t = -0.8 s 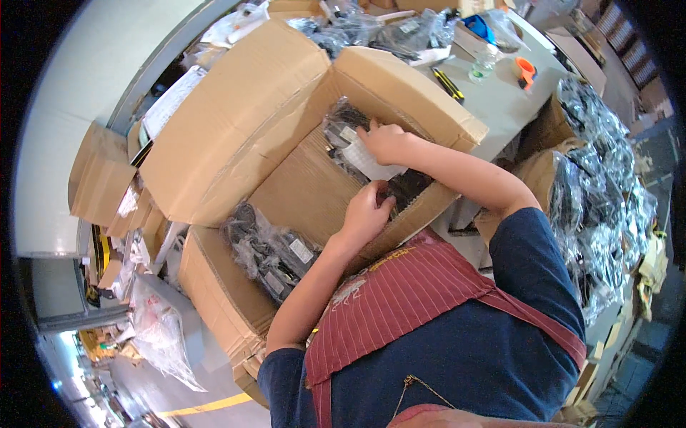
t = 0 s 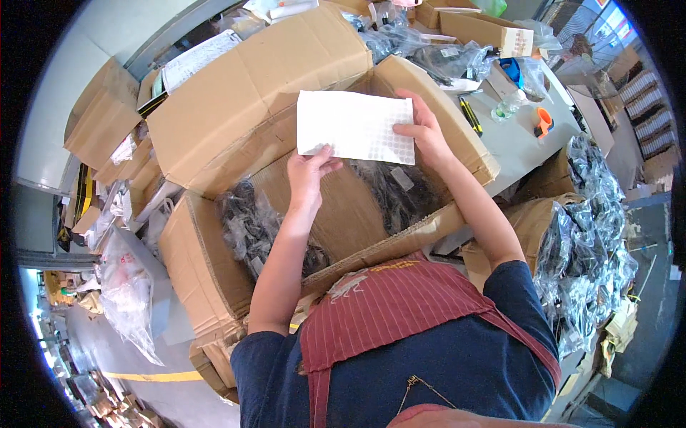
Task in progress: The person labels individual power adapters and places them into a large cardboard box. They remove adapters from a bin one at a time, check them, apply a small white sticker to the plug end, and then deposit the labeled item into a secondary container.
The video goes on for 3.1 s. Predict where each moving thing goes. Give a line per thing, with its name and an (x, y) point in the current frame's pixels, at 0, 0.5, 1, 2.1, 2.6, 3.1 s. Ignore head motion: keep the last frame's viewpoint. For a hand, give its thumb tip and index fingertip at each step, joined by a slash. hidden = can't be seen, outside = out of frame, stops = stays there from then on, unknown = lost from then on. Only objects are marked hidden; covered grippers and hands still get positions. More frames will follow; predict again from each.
white sticker sheet: (356, 126) (357, 145) (369, 179) (335, 182) (320, 198) (320, 198)
left hand: (329, 144)/(327, 141) (321, 155)/(334, 134) (351, 163)/(354, 148) (315, 170)/(305, 150) (359, 160)/(371, 126) (356, 165)/(327, 153)
right hand: (398, 128)/(398, 92) (386, 138)/(386, 103) (370, 151)/(367, 141) (393, 114)/(393, 112) (400, 100)/(401, 99) (403, 98)/(404, 94)

